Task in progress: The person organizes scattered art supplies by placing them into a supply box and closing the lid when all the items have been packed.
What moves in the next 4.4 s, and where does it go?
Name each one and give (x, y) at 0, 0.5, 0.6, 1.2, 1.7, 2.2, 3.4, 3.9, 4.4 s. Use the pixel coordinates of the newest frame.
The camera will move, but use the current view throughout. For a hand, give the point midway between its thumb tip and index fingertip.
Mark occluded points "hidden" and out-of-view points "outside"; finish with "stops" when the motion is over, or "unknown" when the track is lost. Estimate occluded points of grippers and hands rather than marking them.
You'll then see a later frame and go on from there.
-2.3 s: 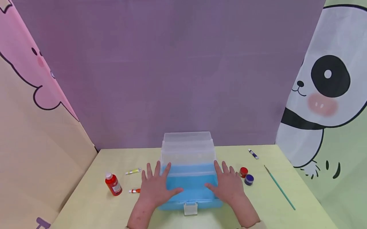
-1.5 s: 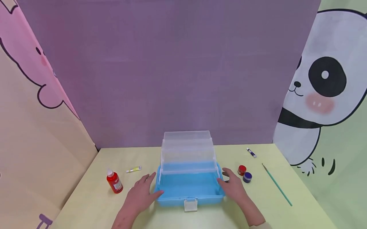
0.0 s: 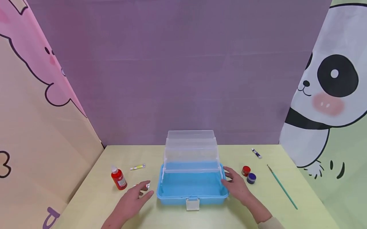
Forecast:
red paint bottle: (119, 179) (119, 179) (119, 179) (119, 179) (119, 179) (119, 178) (119, 179) (118, 174) (123, 168)
left hand: (149, 185) (136, 191) (133, 192) (117, 188) (112, 179) (115, 175) (119, 176) (116, 172) (122, 167)

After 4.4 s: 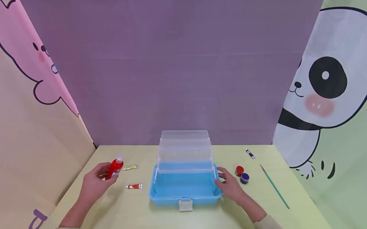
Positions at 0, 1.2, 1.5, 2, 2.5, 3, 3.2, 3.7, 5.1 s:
red paint bottle: (115, 169) (143, 168) (148, 168) (157, 169) (166, 169) (174, 172) (176, 172) (178, 174) (181, 184)
left hand: (113, 167) (139, 168) (143, 169) (151, 170) (159, 172) (167, 174) (168, 174) (171, 176) (175, 175)

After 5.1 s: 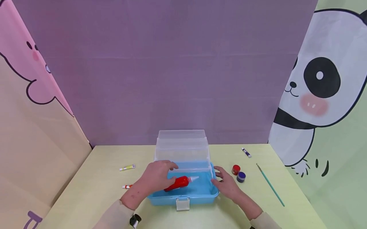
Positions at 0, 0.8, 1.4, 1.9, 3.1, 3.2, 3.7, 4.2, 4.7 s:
red paint bottle: (178, 183) (176, 193) stops
left hand: (172, 174) (167, 175) (159, 174) (150, 171) (125, 178) (125, 179) (123, 182) (125, 182) (126, 181)

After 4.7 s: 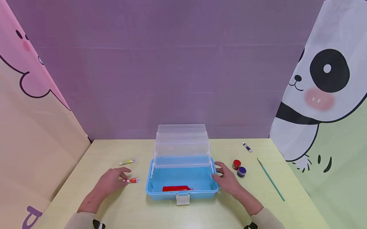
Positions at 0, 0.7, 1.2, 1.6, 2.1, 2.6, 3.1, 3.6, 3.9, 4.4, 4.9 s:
orange paint tube: (131, 181) (131, 175) (139, 171) (149, 171) (161, 172) (170, 172) (172, 166) (172, 158) stops
left hand: (126, 177) (124, 172) (130, 171) (140, 171) (152, 171) (161, 171) (163, 165) (164, 157) (162, 154) (157, 156) (145, 159)

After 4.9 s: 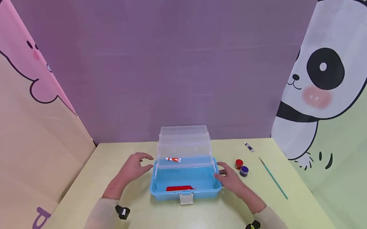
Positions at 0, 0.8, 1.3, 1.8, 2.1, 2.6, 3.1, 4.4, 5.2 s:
yellow paint tube: (131, 163) (131, 163) (131, 163) (132, 164) (132, 164) (132, 163) (132, 163) (148, 155) (172, 152)
left hand: (148, 161) (131, 163) (124, 163) (122, 165) (121, 166) (124, 165) (124, 165) (137, 155) (162, 153)

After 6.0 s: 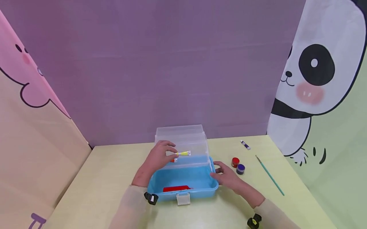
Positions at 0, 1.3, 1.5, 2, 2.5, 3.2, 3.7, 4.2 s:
yellow paint tube: (183, 153) (187, 160) stops
left hand: (173, 154) (168, 153) (165, 152) (156, 155) (151, 161) (150, 164) (149, 166) (148, 166)

